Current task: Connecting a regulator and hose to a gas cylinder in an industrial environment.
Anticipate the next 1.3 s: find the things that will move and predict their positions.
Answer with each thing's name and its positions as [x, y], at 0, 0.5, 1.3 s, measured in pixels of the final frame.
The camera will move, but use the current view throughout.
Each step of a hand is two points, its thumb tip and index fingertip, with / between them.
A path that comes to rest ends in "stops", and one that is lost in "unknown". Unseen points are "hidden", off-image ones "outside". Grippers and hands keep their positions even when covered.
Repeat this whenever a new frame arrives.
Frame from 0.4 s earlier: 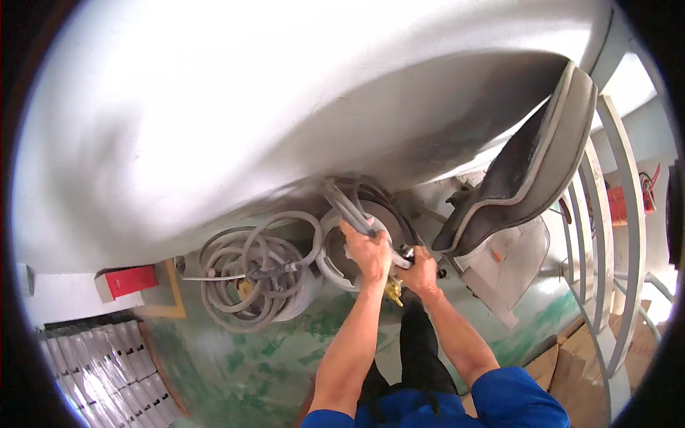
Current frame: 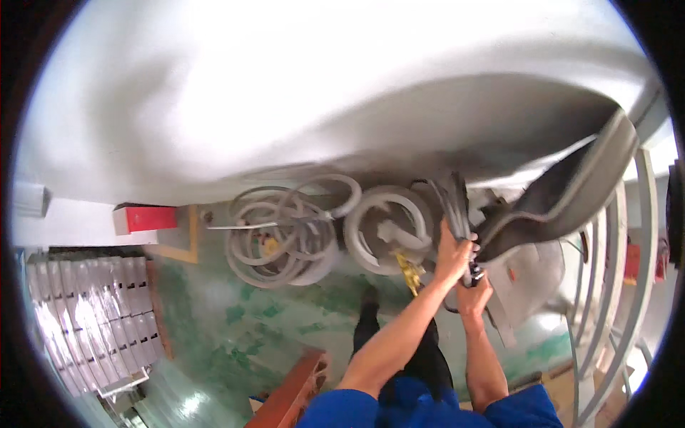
coiled gray gas hose with metal end fitting: [458, 227] [436, 284] [408, 348]
left hand: [469, 239]/[450, 216] [430, 315]/[429, 306] [383, 415]/[383, 399]
right hand: [455, 277]/[468, 271] [456, 340]/[452, 335] [528, 295]/[533, 284]

